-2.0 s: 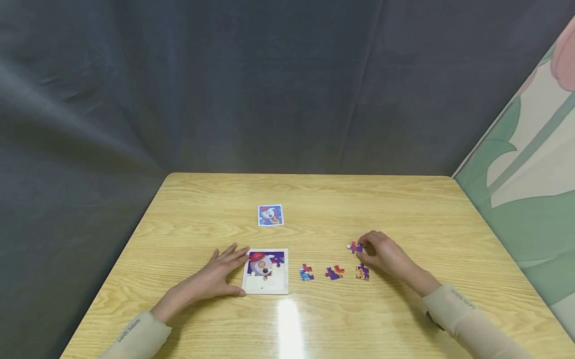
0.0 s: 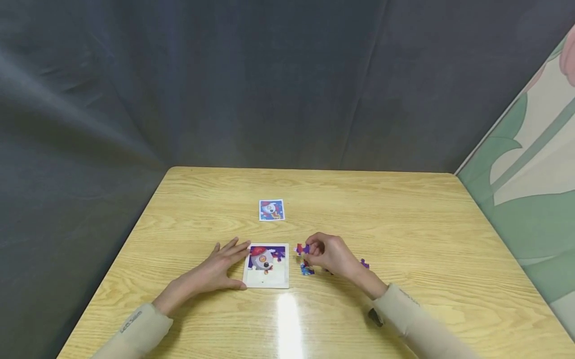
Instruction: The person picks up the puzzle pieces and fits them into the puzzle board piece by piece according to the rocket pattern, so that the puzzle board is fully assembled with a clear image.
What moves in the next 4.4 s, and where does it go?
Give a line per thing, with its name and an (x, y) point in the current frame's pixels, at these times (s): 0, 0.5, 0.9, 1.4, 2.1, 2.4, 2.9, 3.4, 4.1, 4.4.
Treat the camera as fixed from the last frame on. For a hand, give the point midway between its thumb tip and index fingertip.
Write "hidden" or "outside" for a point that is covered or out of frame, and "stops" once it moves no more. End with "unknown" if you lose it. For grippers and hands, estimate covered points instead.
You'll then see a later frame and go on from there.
red and purple edge puzzle piece: (304, 249) (282, 262) stops
right hand: (312, 254) (291, 264) (287, 265) (287, 265) (288, 265) (287, 265) (294, 261) (313, 268) stops

